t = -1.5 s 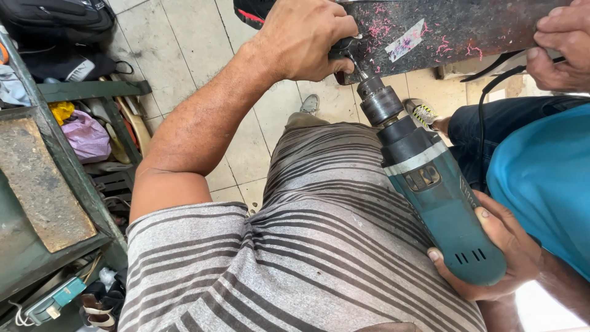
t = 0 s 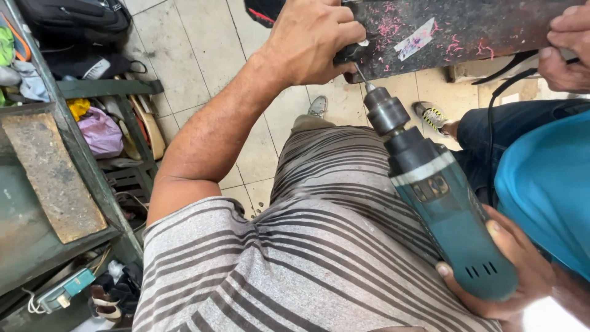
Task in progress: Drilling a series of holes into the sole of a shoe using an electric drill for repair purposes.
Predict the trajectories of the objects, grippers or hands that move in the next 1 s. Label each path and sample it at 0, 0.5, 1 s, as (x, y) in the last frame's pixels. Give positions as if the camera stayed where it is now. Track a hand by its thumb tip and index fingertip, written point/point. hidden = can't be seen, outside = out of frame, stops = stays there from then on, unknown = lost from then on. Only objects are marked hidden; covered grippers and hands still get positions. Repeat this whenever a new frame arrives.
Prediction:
teal electric drill: (441, 203) (479, 190) (547, 171)
black shoe: (347, 52) (356, 21) outside
left hand: (354, 69)/(345, 43) (386, 7)/outside (425, 93)/(446, 17)
right hand: (450, 264)/(445, 283) (470, 254)/(517, 246) (499, 216)/(522, 253)

